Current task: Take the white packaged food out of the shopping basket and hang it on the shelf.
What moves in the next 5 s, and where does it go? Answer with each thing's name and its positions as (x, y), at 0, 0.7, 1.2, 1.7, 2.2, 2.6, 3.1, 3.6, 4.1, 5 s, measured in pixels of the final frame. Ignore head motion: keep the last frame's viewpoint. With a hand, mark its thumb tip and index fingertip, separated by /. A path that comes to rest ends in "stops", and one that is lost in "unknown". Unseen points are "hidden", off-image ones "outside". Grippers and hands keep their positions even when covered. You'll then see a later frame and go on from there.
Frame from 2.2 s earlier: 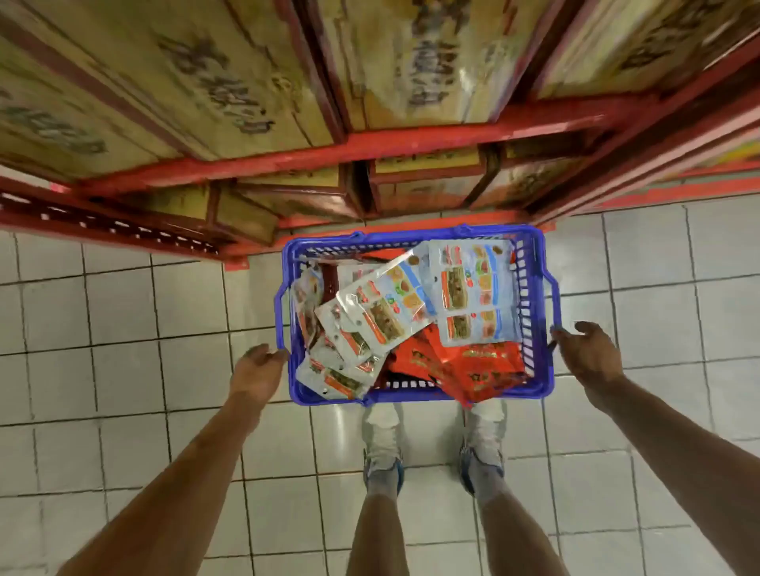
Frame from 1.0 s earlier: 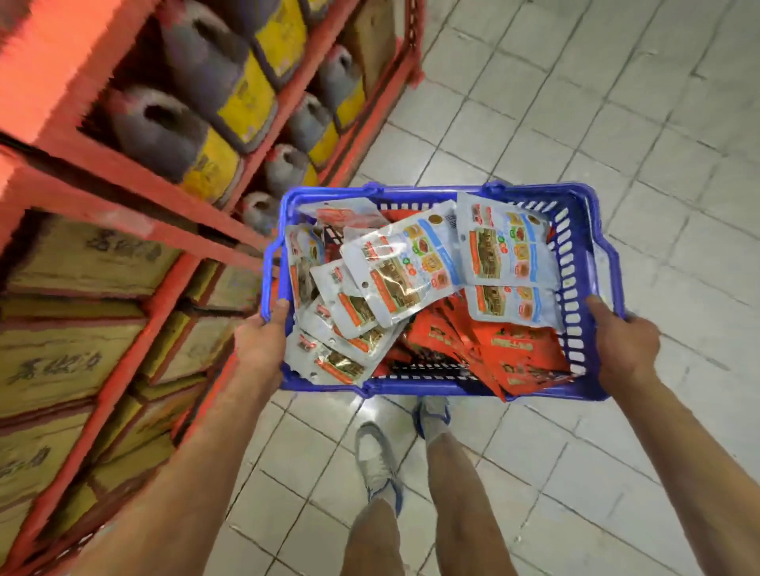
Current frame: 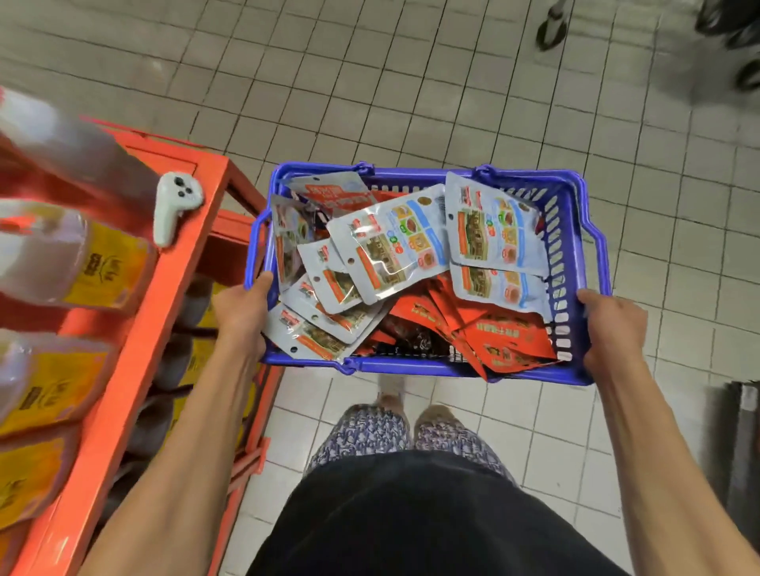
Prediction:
blue plastic shopping basket: (425, 273) outside outside outside outside outside outside stops
white spice packet with red label: (495, 226) (495, 226) (495, 226) (495, 226) (495, 226) (495, 226) (495, 226) (495, 226) outside outside
white spice packet with red label: (499, 286) (499, 286) (499, 286) (499, 286) (499, 286) (499, 286) (499, 286) (499, 286) (499, 286) outside
left hand: (271, 270)/(262, 293) outside outside outside outside outside outside outside outside outside
right hand: (576, 293)/(583, 302) outside outside outside outside outside outside outside outside outside

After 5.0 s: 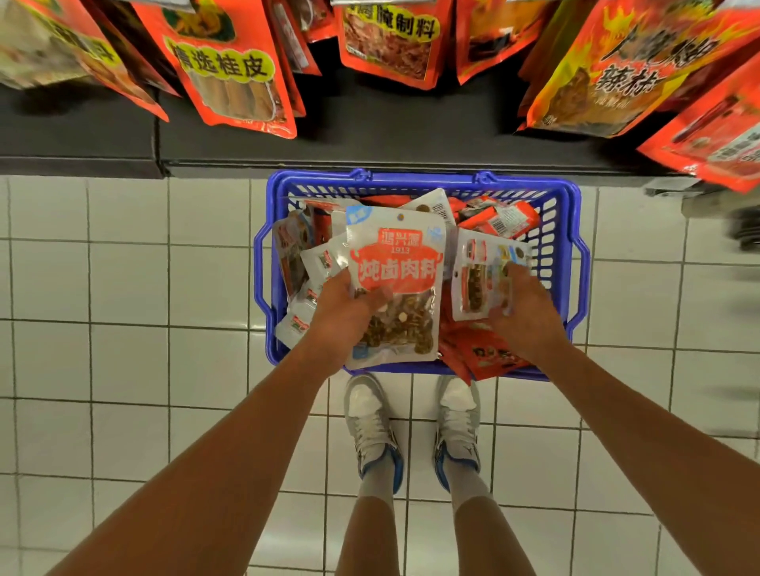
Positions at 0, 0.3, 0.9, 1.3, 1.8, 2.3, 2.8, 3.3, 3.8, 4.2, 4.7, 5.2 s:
white spice packet with red label: (395, 285) (369, 280) (247, 180) hidden hidden hidden hidden hidden hidden hidden hidden hidden
left hand: (392, 284)/(384, 270) (360, 284)/(349, 268) unknown
right hand: (485, 302)/(500, 267) (465, 314)/(488, 262) unknown

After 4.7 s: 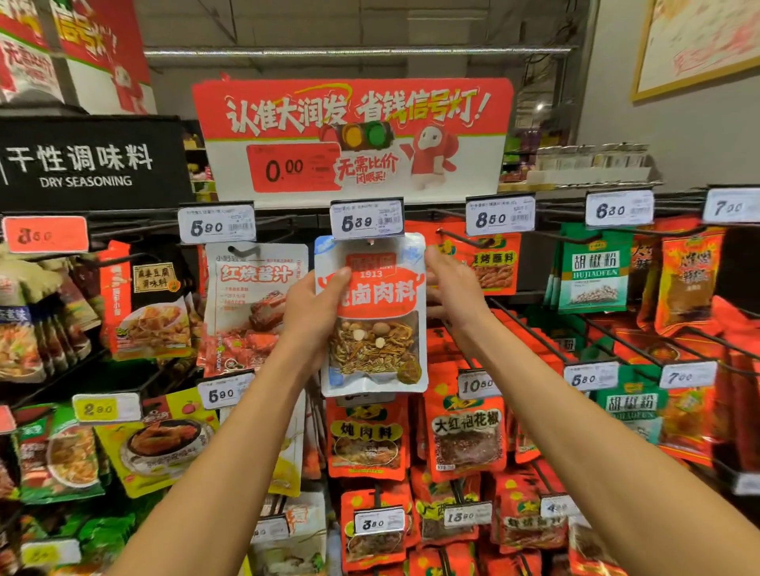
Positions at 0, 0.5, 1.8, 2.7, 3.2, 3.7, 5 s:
white spice packet with red label: (373, 314) (369, 323) (370, 296) (371, 279) stops
left hand: (344, 269)/(347, 273) (344, 274)/(345, 281) (356, 272)/(338, 279) (523, 527)/(537, 532) outside outside outside
right hand: (430, 244)/(409, 263) (400, 257)/(397, 280) (400, 271)/(401, 275) (635, 514)/(644, 528) outside outside outside

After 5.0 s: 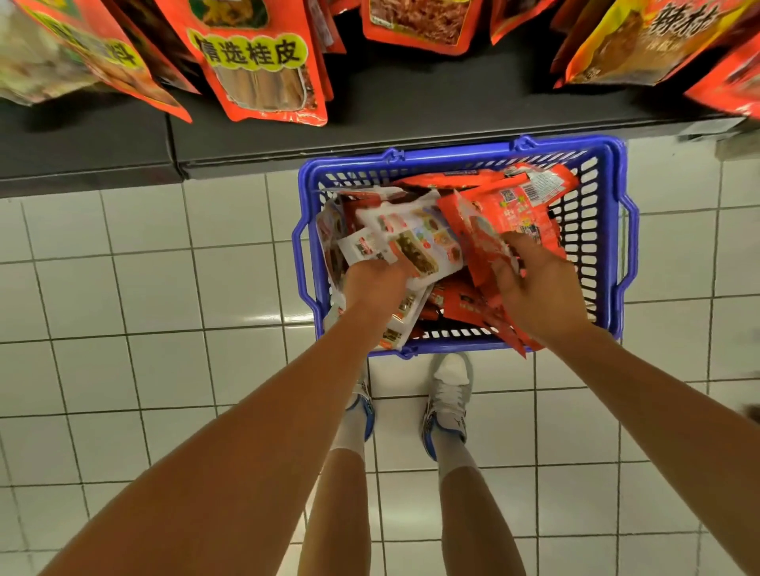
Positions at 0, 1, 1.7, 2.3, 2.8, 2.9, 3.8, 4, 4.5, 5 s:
white spice packet with red label: (477, 235) outside hidden hidden hidden hidden hidden hidden hidden hidden
white spice packet with red label: (412, 239) (447, 163) hidden hidden hidden hidden hidden hidden hidden hidden
left hand: (406, 265)/(405, 267) (368, 152)/(345, 129) unknown
right hand: (499, 256)/(496, 240) outside unknown

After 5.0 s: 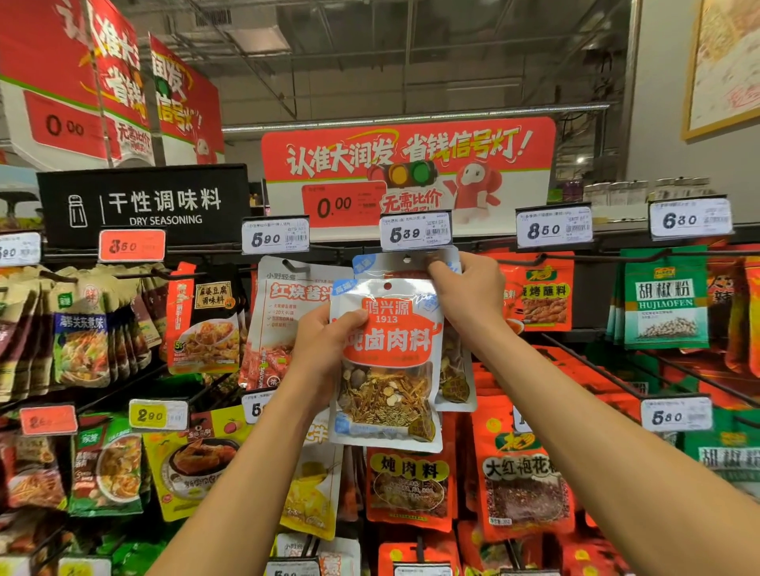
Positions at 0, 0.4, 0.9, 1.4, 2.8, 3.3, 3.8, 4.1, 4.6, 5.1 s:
white spice packet with red label: (439, 329) (446, 336) (464, 333) hidden hidden hidden hidden hidden hidden hidden
white spice packet with red label: (386, 365) (385, 363) (414, 335) (421, 340) (408, 309) stops
left hand: (365, 307)/(366, 308) (364, 304)/(366, 305) (383, 272)/(389, 292) (385, 278)/(386, 286) (492, 409)/(509, 413) outside outside outside outside outside
right hand: (438, 264)/(451, 288) (443, 268)/(452, 294) (457, 257)/(447, 281) (452, 269)/(450, 281) (637, 437)/(635, 445) outside outside outside outside outside

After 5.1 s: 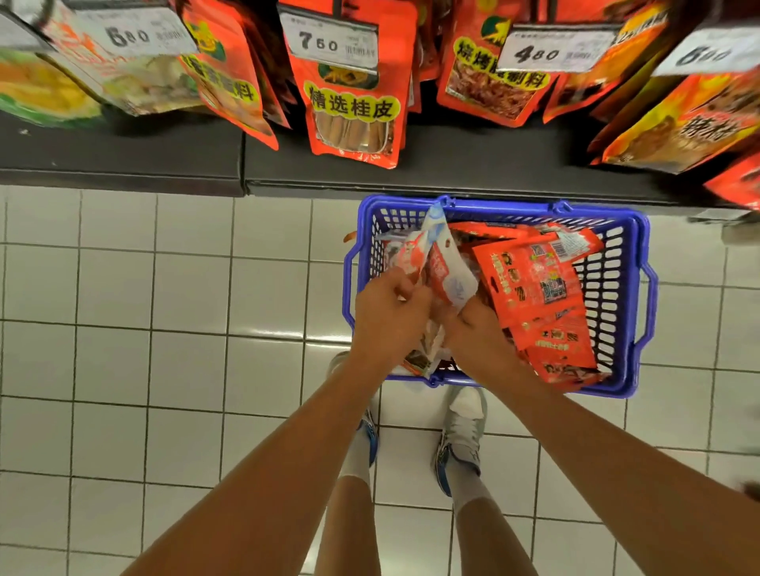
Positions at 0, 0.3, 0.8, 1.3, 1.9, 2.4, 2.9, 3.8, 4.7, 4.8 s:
white spice packet with red label: (449, 264) (462, 252) hidden hidden hidden hidden hidden hidden hidden hidden
white spice packet with red label: (410, 259) (434, 268) (586, 160) hidden hidden hidden hidden hidden hidden hidden
left hand: (419, 283)/(414, 298) (428, 242)/(435, 262) outside/(417, 129) unknown
right hand: (434, 297)/(422, 286) (432, 314)/(434, 272) outside unknown

